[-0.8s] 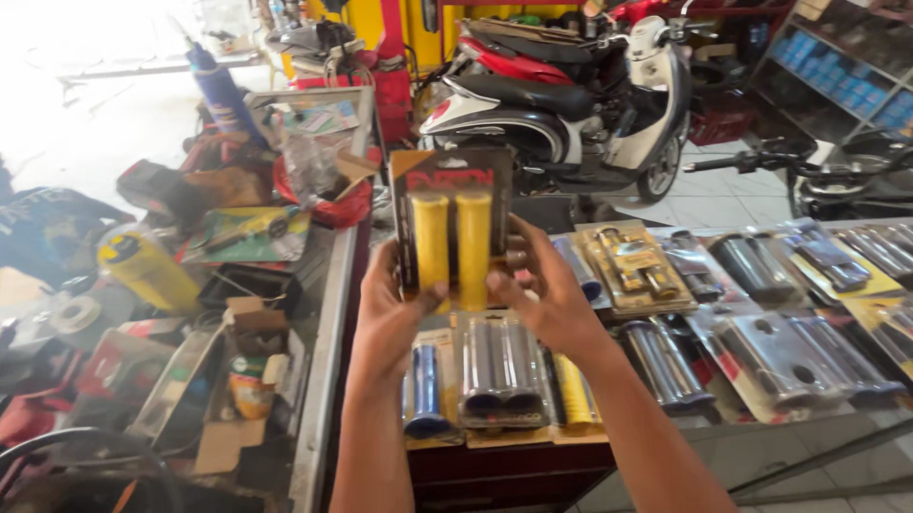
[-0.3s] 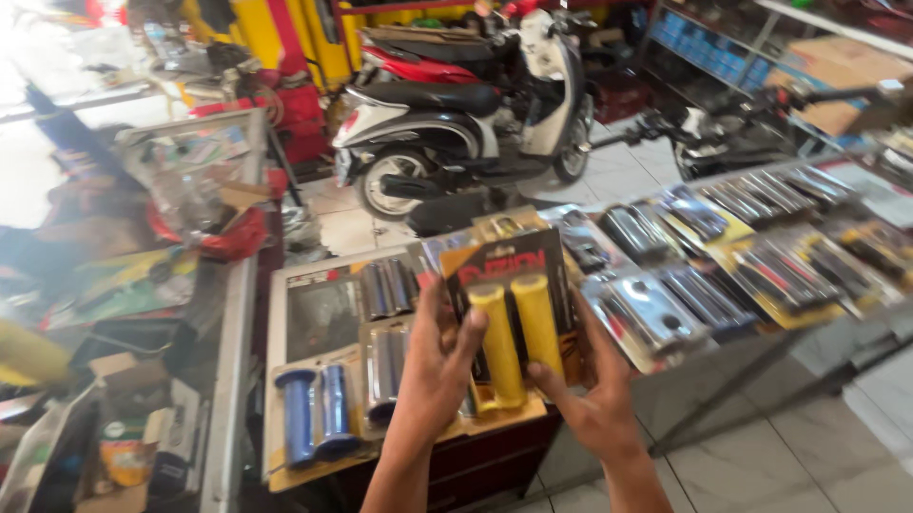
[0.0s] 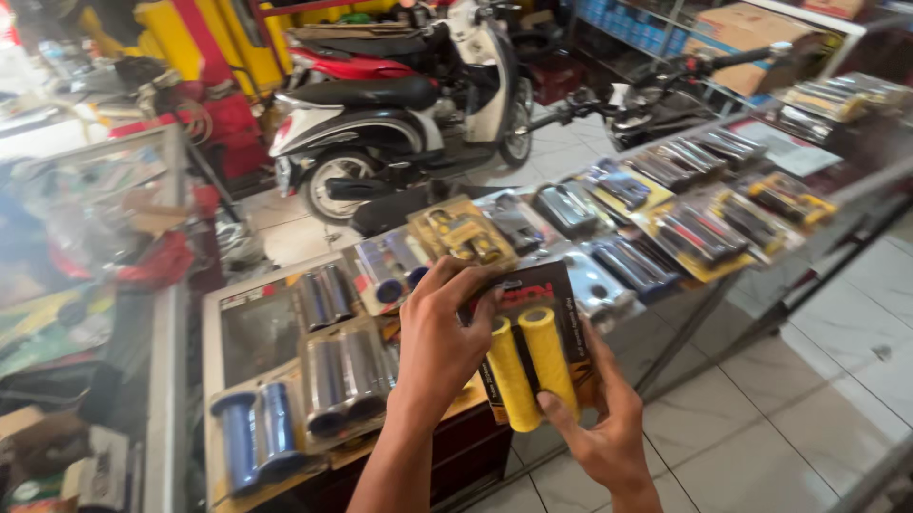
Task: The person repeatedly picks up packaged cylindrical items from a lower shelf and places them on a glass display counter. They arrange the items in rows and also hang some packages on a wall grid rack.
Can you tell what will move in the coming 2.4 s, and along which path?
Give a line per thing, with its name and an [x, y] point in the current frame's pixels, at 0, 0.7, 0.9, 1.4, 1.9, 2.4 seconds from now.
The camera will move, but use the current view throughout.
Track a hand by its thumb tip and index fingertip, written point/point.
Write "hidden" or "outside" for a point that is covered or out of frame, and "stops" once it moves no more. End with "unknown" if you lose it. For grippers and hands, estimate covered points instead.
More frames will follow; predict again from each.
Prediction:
pack of yellow handlebar grips on black card: [529, 353] [716, 434] [757, 455] outside outside hidden
left hand: [495, 293]/[496, 270] [683, 353]/[681, 342] [725, 377]/[720, 368] outside outside unknown
right hand: [544, 393]/[584, 321] [748, 457]/[785, 401] [898, 510]/[854, 469] outside outside unknown

